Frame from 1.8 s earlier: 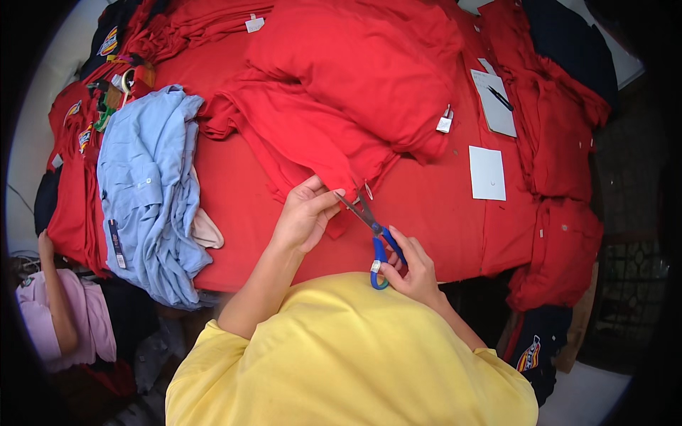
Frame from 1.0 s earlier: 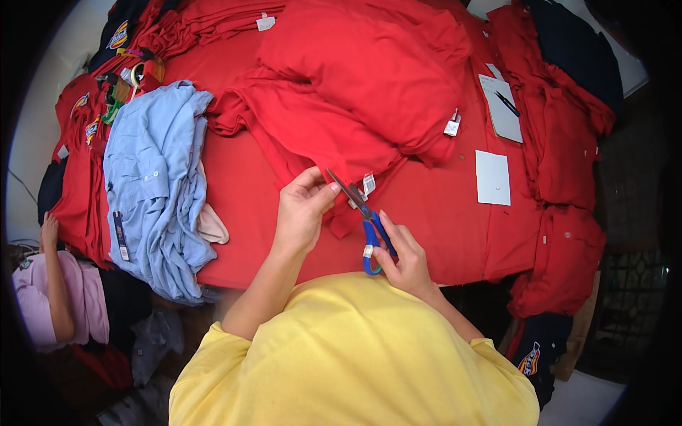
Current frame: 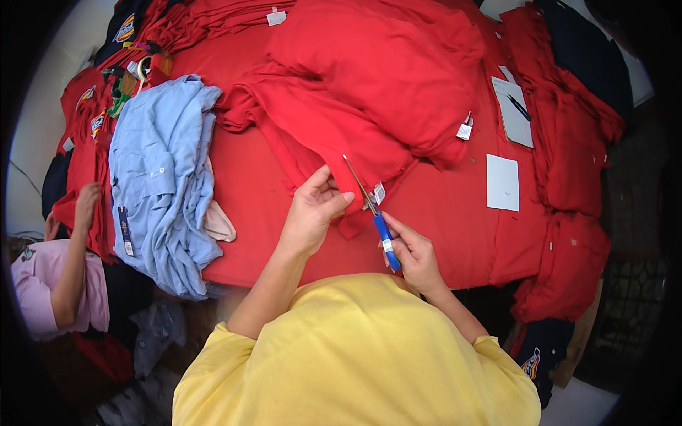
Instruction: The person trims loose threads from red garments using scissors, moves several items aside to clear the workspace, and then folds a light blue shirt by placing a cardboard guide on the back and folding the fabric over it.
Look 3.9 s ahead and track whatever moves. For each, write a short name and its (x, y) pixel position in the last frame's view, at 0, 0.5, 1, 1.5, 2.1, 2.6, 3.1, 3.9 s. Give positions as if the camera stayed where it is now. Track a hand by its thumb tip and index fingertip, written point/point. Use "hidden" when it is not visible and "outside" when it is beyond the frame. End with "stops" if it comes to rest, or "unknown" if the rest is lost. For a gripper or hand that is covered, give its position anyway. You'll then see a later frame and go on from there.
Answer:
blue-handled scissors: (376, 214) (370, 208) (362, 198) (356, 191) (405, 187) (426, 192) (368, 159) (288, 141)
red T-shirt: (322, 126) (319, 130) (320, 129) (318, 129) (318, 145) (309, 148) (301, 136) (298, 120)
left hand: (350, 191)/(347, 164) (340, 188)/(335, 156) (328, 175)/(323, 145) (329, 181)/(324, 153) (275, 128)/(293, 123) (203, 130)/(232, 108) (250, 143)/(249, 130) (252, 130)/(247, 114)
right hand: (386, 246)/(385, 215) (384, 238)/(380, 207) (376, 228)/(372, 198) (371, 220)/(365, 191) (410, 221)/(408, 186) (436, 222)/(432, 193) (377, 183)/(371, 144) (309, 163)/(298, 135)

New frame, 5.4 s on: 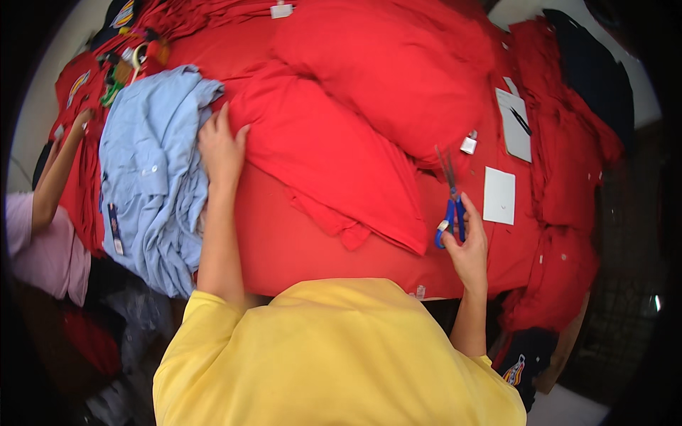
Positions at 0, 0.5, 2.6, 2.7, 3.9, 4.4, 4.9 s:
blue-handled scissors: (453, 196) (400, 197) (413, 177) (422, 176) (460, 251) (373, 228) (375, 228)
red T-shirt: (325, 154) (317, 145) (381, 76) stops
red T-shirt: (328, 222) (328, 222) (313, 160) (310, 159) (317, 147) (314, 130) (323, 129)
left hand: (242, 126)/(226, 107) (196, 83)/(197, 79) (310, 212)/(305, 220) (309, 212)/(304, 220) (330, 176)/(339, 173) (342, 189)/(349, 176) (350, 195)/(354, 178)
right hand: (444, 233)/(463, 197) (405, 231)/(419, 196) (418, 209)/(420, 181) (424, 209)/(426, 181) (455, 282)/(464, 253) (376, 262)/(386, 228) (377, 261)/(383, 227)

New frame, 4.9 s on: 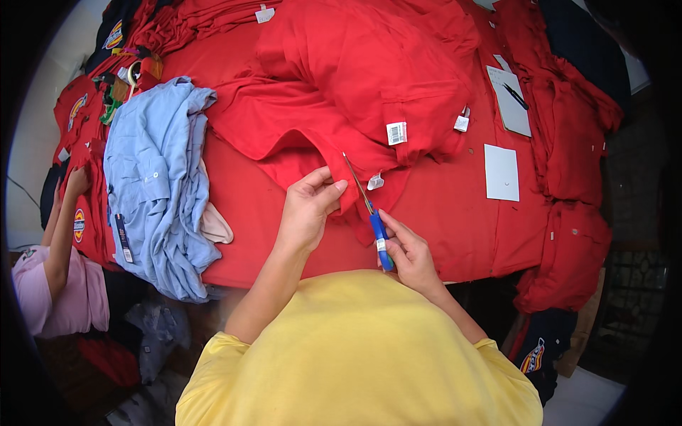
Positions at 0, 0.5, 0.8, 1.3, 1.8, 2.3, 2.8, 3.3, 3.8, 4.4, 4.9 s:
blue-handled scissors: (374, 214) (374, 211) (377, 209) (387, 214) (373, 213) (366, 211) (353, 198) (337, 191) (335, 190) (327, 184) (314, 174)
red T-shirt: (309, 121) (311, 124) (313, 123) (320, 125) (317, 132) (309, 133) (306, 132) (296, 130) (295, 126) stops
left hand: (343, 183)/(345, 166) (348, 189)/(347, 160) (348, 191)/(348, 161) (356, 200)/(352, 169) (345, 191)/(342, 164) (333, 186)/(331, 164) (320, 179)/(315, 151) (303, 173)/(297, 146) (299, 172)/(294, 147) (303, 177)/(292, 145) (286, 161)/(280, 137)
right hand: (380, 248)/(381, 213) (382, 241)/(383, 207) (397, 234)/(383, 210) (405, 235)/(391, 212) (384, 247)/(384, 210) (383, 238)/(376, 207) (372, 225)/(362, 195) (354, 220)/(348, 186) (351, 223)/(346, 183) (349, 209)/(338, 176) (336, 199)/(325, 167)

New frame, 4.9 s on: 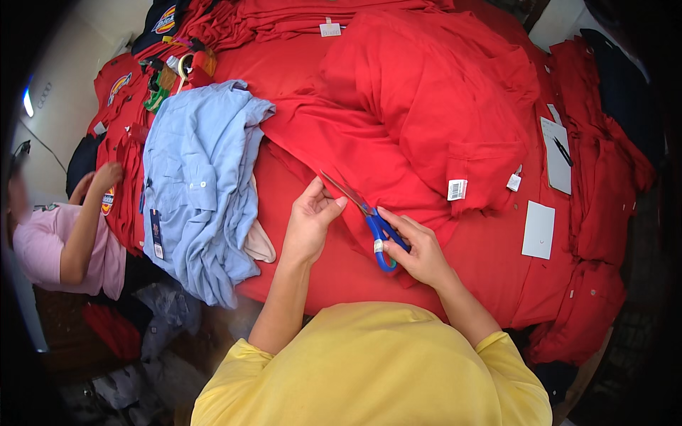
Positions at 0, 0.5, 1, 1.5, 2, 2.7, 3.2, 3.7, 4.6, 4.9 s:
blue-handled scissors: (369, 213) (359, 203) (357, 199) (389, 178) (409, 200) (416, 231) (378, 221) (516, 327) (431, 260) (454, 258)
red T-shirt: (354, 159) (353, 158) (352, 157) (343, 159) (343, 173) (338, 174) (334, 156) (420, 90) (434, 118) (434, 118)
left hand: (344, 197)/(341, 170) (333, 190)/(330, 165) (334, 189)/(329, 161) (371, 215)/(374, 202) (249, 149)/(277, 132) (249, 139)/(253, 137) (251, 108)/(233, 97) outside (364, 218)/(349, 219) (360, 223)/(352, 231)
right hand: (386, 241)/(381, 209) (374, 232)/(371, 199) (375, 225)/(368, 195) (394, 218)/(396, 179) (420, 234)/(417, 200) (421, 261)/(417, 226) (393, 245)/(389, 213) (513, 353)/(519, 326) (439, 283)/(438, 252) (452, 286)/(459, 255)

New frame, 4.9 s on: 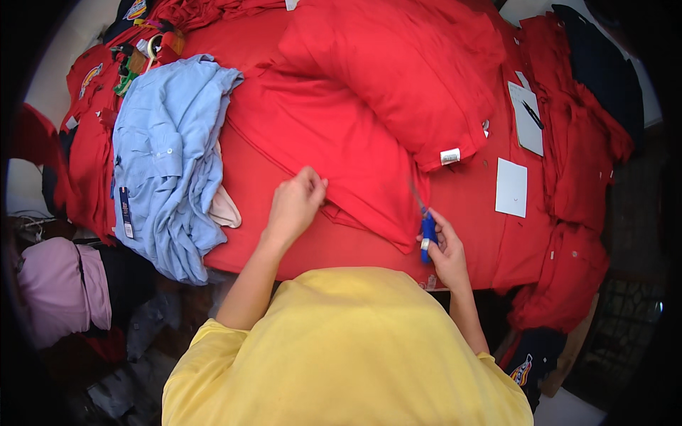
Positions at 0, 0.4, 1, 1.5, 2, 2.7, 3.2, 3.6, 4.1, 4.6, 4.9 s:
blue-handled scissors: (425, 215) (449, 207) (412, 241) (406, 233) (402, 230) (400, 228) (431, 200) (440, 202) (453, 209) (466, 205) (481, 185)
red T-shirt: (332, 149) (335, 142) (338, 145) (342, 135) (343, 135) (343, 134) (336, 146) (342, 152) (332, 146) (331, 139) (331, 135)
left hand: (325, 181)/(317, 190) (335, 135)/(327, 125) (354, 185)/(359, 181) (365, 196)/(368, 177) (368, 194)/(370, 180) (371, 203)/(372, 181) (375, 194)/(389, 199) (294, 147)/(310, 140) (232, 112)/(240, 103) (237, 109)/(246, 101) (226, 83)/(225, 95)
right hand: (426, 244)/(430, 212) (444, 239)/(449, 206) (418, 272)/(421, 235) (414, 265)/(422, 228) (412, 259)/(415, 224) (411, 260)/(408, 228) (414, 236)/(432, 202) (426, 237)/(439, 207) (448, 238)/(455, 210) (464, 232)/(469, 204) (475, 214)/(482, 185)

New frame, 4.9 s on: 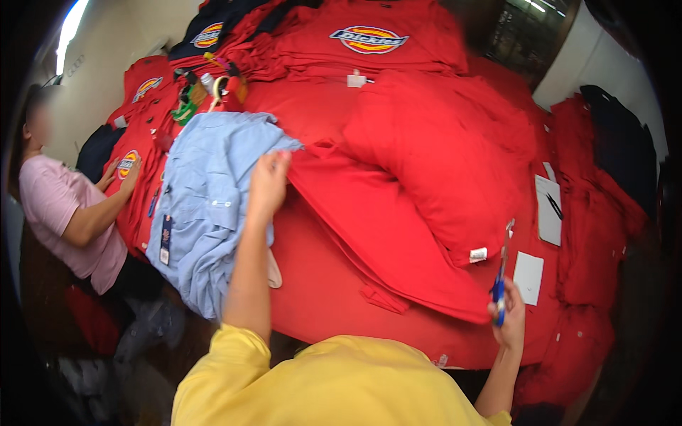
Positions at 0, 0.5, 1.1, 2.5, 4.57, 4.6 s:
blue-handled scissors: (500, 278) (509, 204) (509, 159) (432, 280) (442, 299) (442, 299)
red T-shirt: (378, 224) (440, 162) (432, 152) (438, 166) stops
red T-shirt: hidden (378, 233) (378, 233) (378, 236) (401, 239) (400, 239)
left hand: (290, 153)/(286, 163) (385, 106)/(372, 102) (370, 105)/(361, 88) (344, 253)/(346, 250) (419, 284)/(414, 269) (419, 284)/(415, 269)
right hand: (491, 304)/(500, 278) (489, 214)/(514, 207) (493, 167)/(513, 161) (436, 309)/(449, 278) (450, 322)/(451, 295) (451, 322)/(450, 295)

